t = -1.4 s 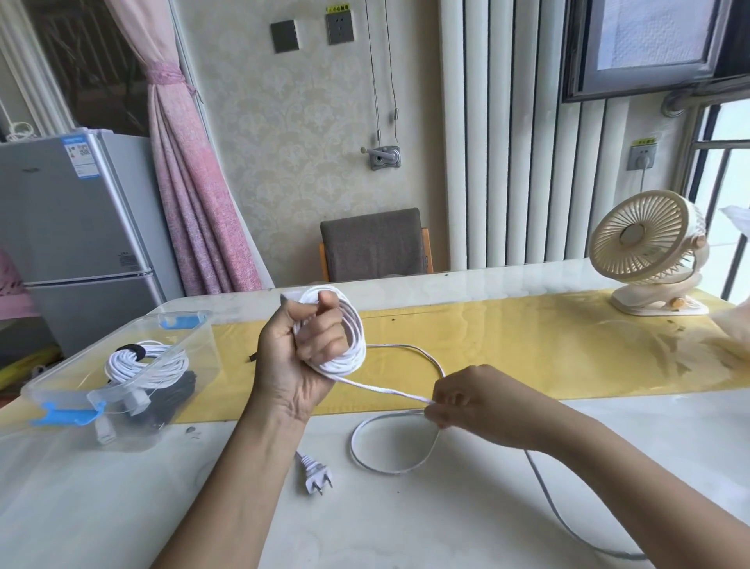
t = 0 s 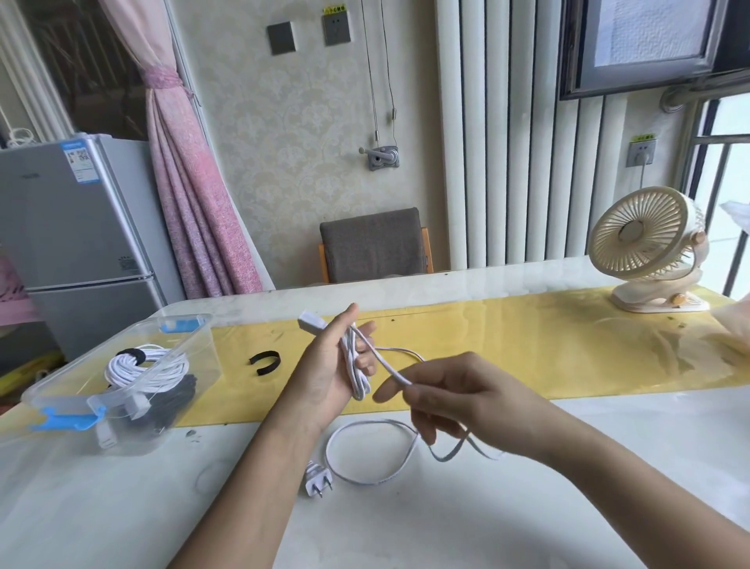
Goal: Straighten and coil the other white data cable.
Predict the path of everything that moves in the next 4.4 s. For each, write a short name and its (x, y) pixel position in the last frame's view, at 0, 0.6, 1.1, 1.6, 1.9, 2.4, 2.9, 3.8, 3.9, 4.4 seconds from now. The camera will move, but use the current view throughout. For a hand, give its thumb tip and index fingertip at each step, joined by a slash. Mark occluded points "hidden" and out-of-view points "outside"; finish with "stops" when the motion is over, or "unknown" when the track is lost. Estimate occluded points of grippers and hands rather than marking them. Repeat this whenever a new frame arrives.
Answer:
white cable with plug: (356, 366) (328, 334) (352, 351) (391, 404) (371, 384) (362, 381) (387, 374) (358, 361) (346, 352) (311, 371)
left hand: (360, 307)/(378, 326) (349, 308)/(323, 280) (339, 285)/(336, 322) (423, 430)/(409, 450) (394, 344)/(407, 388) (345, 315)/(375, 346) (389, 316)/(374, 348) (384, 346)/(385, 382) (367, 337)/(369, 372) (285, 313)/(322, 334)
right hand: (402, 391)/(377, 402) (390, 449)/(354, 453) (435, 424)/(415, 438) (484, 337)/(510, 354) (475, 300)/(465, 334) (400, 400)/(376, 419) (410, 416)/(422, 440) (527, 276)/(511, 292) (522, 270)/(491, 290) (391, 430)/(366, 449)

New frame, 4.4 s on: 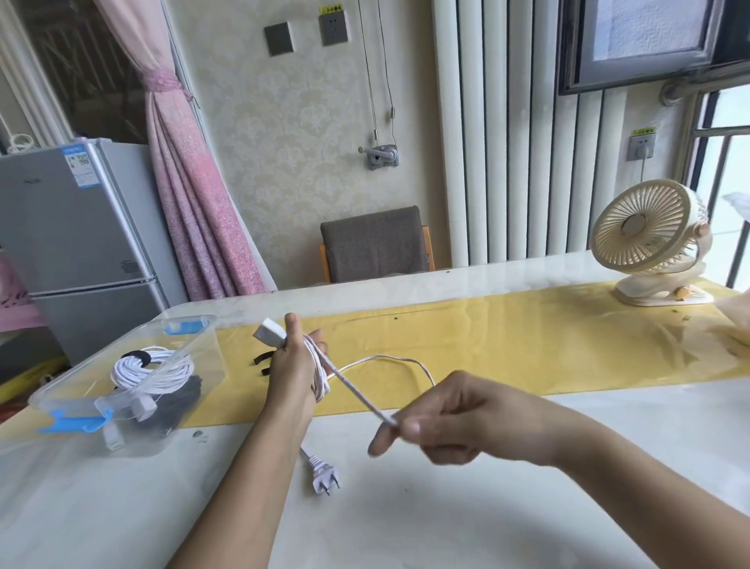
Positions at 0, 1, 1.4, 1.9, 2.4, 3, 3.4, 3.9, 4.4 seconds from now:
white cable with plug: (318, 370) (376, 400) (374, 387) (348, 366) (391, 377) (397, 393) (385, 387) (375, 362) (393, 399)
left hand: (290, 313)/(327, 332) (411, 365)/(419, 424) (381, 333)/(406, 384) (322, 312)/(360, 321) (393, 319)/(418, 354) (421, 344)/(429, 397) (377, 324)/(408, 355) (369, 301)/(363, 325) (438, 369)/(420, 396)
right hand: (400, 426)/(376, 445) (475, 327)/(488, 341) (471, 303)/(463, 330) (390, 437)/(371, 440) (427, 413)/(424, 418) (494, 298)/(505, 320) (418, 380)/(408, 405) (431, 407)/(426, 423) (455, 368)/(483, 385)

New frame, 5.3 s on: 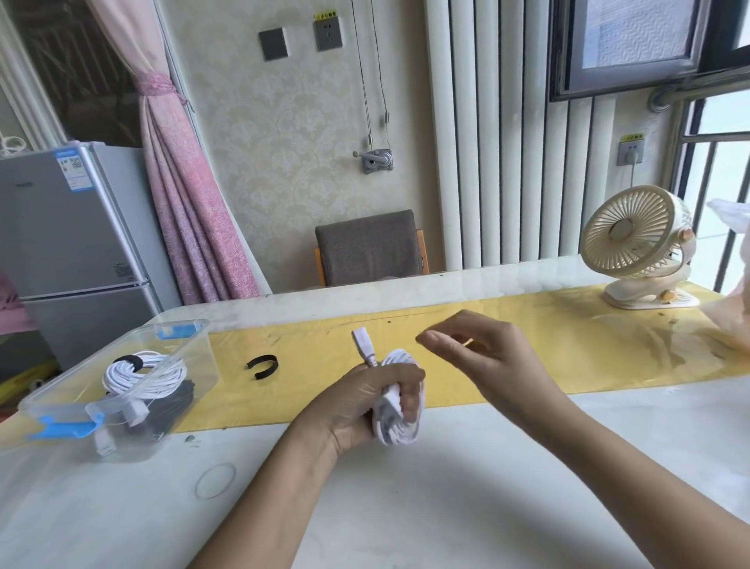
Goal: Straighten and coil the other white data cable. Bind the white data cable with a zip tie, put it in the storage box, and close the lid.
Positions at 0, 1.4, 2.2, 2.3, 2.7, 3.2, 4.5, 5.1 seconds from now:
white cable with plug: (393, 401) (445, 393) (224, 350) (223, 350) (223, 354) (217, 357) (249, 387) (251, 393)
black cable tie strap: (265, 366) (265, 366) (265, 366) (265, 366) (272, 358) (292, 352) (240, 366) (262, 380)
left hand: (433, 380)/(409, 388) (457, 384)/(452, 396) (221, 332)/(214, 363) (220, 334)/(213, 362) (220, 335)/(218, 355) (214, 337)/(216, 350) (245, 354)/(266, 361) (250, 348)/(256, 382)
right hand: (423, 335)/(416, 341) (440, 325)/(449, 344) (313, 375)/(310, 364) (292, 365)/(288, 352) (283, 355)/(284, 366) (287, 363)/(306, 331) (259, 355)/(249, 359) (268, 369)/(274, 364)

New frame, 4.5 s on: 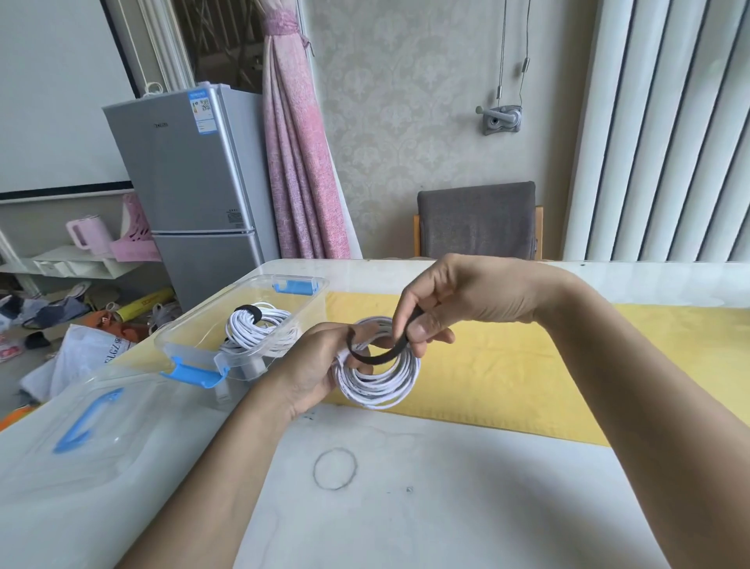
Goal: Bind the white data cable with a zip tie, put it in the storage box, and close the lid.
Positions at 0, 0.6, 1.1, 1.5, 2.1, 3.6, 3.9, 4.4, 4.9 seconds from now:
white cable with plug: (379, 368) (382, 377) (374, 366) (367, 367) (364, 354) (369, 354) stops
black cable tie strap: (389, 350) (405, 369) (391, 342) (382, 334) (367, 314) (369, 310) (370, 312) (376, 316) (379, 315)
left hand: (380, 331)/(397, 340) (388, 324)/(385, 364) (376, 313)/(371, 345) (372, 313)/(365, 346) (372, 298)/(360, 309) (353, 303)/(368, 300) (355, 304)/(371, 304) (366, 309)/(374, 314) (367, 311)/(375, 312)
right hand: (410, 338)/(400, 342) (411, 356)/(418, 351) (390, 355)/(399, 334) (379, 349)/(385, 334) (375, 323)/(375, 310) (365, 311)/(366, 304) (366, 310)/(369, 306) (370, 317)/(376, 315) (375, 311)/(380, 308)

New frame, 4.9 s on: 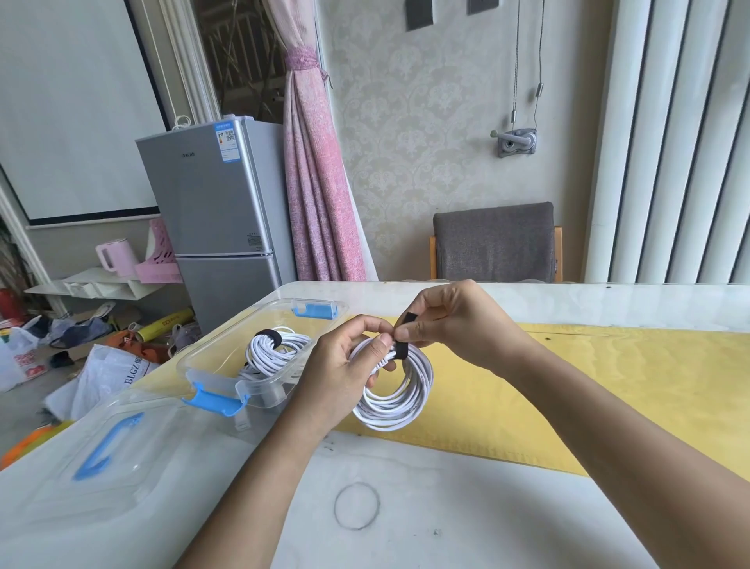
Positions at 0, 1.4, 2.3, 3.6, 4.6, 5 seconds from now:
white cable with plug: (394, 387) (394, 371) (370, 379) (271, 290) (299, 346) (282, 348)
black cable tie strap: (402, 343) (393, 333) (382, 334) (266, 259) (300, 328) hidden
clear box lid with blue handle: (110, 451) (110, 451) (110, 451) (110, 451) (110, 451) (135, 454)
left hand: (389, 337)/(397, 339) (381, 325)/(380, 328) (346, 313)/(356, 333) (262, 267)/(264, 264) (293, 315)/(283, 329) (156, 378)/(146, 383)
right hand: (397, 337)/(403, 335) (389, 310)/(401, 342) (362, 331)/(374, 351) (378, 391)/(379, 382) (378, 388)/(379, 377) (362, 408)/(359, 390)

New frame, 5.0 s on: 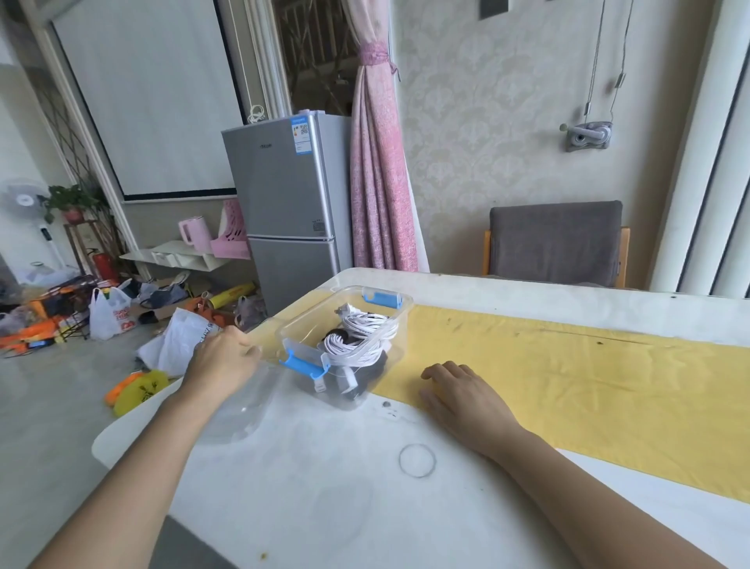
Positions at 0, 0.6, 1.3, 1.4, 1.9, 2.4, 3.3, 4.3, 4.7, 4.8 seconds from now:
clear box lid with blue handle: (238, 401) (222, 337) (341, 278) (346, 303) (348, 312) (350, 317) (351, 324) stops
left hand: (259, 344)/(249, 347) (222, 364)/(213, 380) (275, 288)/(282, 294) (281, 313)/(285, 313) (295, 314)/(301, 310) (305, 301)/(288, 312) (310, 307)/(303, 324) (308, 330)/(301, 383) (317, 333)/(303, 373) (317, 338)/(305, 368)
right hand: (422, 386)/(419, 372) (406, 406)/(407, 390) (416, 382)/(419, 365) (421, 369)/(424, 354) (391, 286)/(413, 283) (394, 286)/(398, 297) (397, 297)/(399, 304) (401, 293)/(382, 283) stops

